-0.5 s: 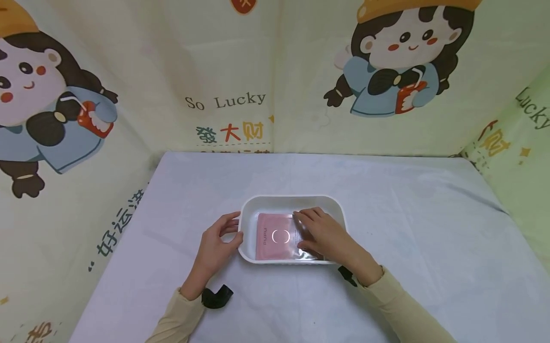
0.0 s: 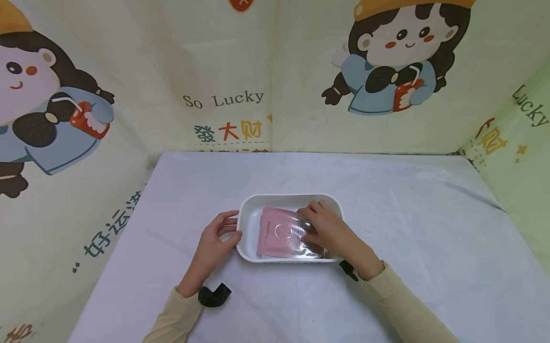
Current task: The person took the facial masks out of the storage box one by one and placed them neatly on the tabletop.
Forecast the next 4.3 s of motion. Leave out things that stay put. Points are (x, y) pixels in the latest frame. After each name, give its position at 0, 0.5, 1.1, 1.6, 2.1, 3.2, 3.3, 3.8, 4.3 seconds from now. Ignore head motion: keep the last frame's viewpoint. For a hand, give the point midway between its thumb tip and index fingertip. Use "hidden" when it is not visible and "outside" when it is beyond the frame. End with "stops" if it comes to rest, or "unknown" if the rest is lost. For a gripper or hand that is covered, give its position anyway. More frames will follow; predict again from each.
pink and silver facial mask packet: (293, 233) (292, 234) (292, 233) (294, 233) (302, 225) (327, 205) (331, 204) (346, 198) (359, 193)
right hand: (300, 230) (303, 227) (305, 221) (308, 221) (318, 212) (346, 194) (349, 193) (366, 187) (379, 181)

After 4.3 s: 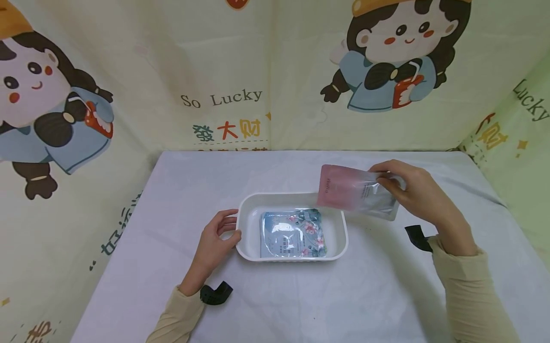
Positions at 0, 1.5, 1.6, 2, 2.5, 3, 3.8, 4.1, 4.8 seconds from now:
pink and silver facial mask packet: (358, 191) (375, 193) (375, 194) (369, 192) (359, 193) (355, 194) stops
right hand: (379, 179) (395, 175) (393, 175) (385, 177) (374, 180) (367, 181) (363, 183) (364, 181) (359, 179)

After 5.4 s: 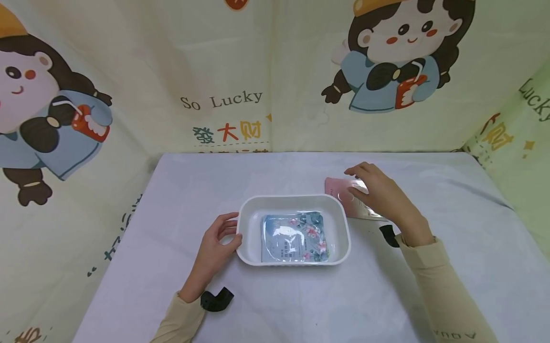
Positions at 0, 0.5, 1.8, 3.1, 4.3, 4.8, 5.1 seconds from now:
right hand: (350, 186) (340, 192) (312, 220) (301, 228) (304, 225) (306, 223) (309, 222)

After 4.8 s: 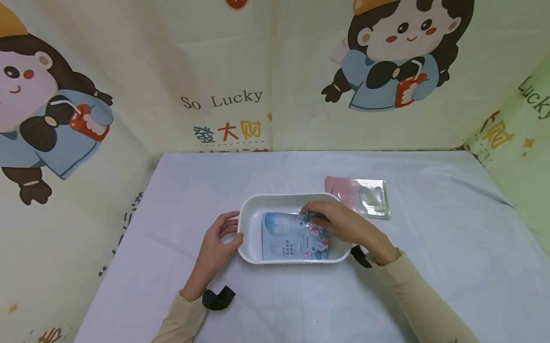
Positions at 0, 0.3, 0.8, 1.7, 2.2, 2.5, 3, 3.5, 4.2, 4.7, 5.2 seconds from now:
blue floral facial mask packet: (296, 236) (297, 236) (303, 230) (320, 214) (335, 211) (342, 211) (354, 210) (364, 208) (377, 205) (386, 201) (393, 200)
right hand: (307, 222) (310, 221) (316, 217) (339, 202) (352, 198) (360, 197) (373, 195) (383, 194) (397, 190) (407, 186) (415, 186)

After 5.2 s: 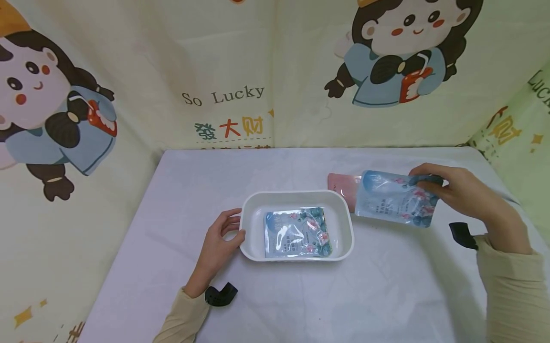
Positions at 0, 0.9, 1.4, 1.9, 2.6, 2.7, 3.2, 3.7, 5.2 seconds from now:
right hand: (420, 184) (436, 183) (439, 184) (441, 185) (439, 186) (438, 186) (436, 187) (436, 187) (417, 177)

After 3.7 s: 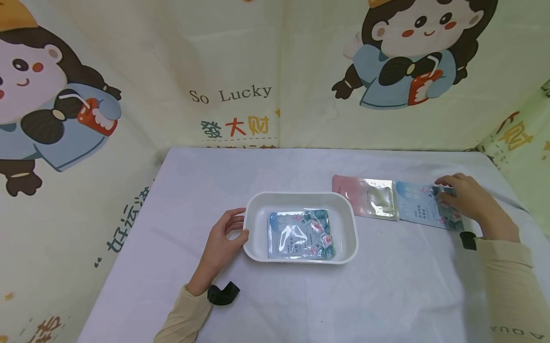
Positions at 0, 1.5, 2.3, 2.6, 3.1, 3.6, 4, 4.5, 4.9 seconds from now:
right hand: (443, 191) (425, 181) (399, 188) (387, 192) (368, 200) (349, 205) (338, 211) (328, 219) (318, 224)

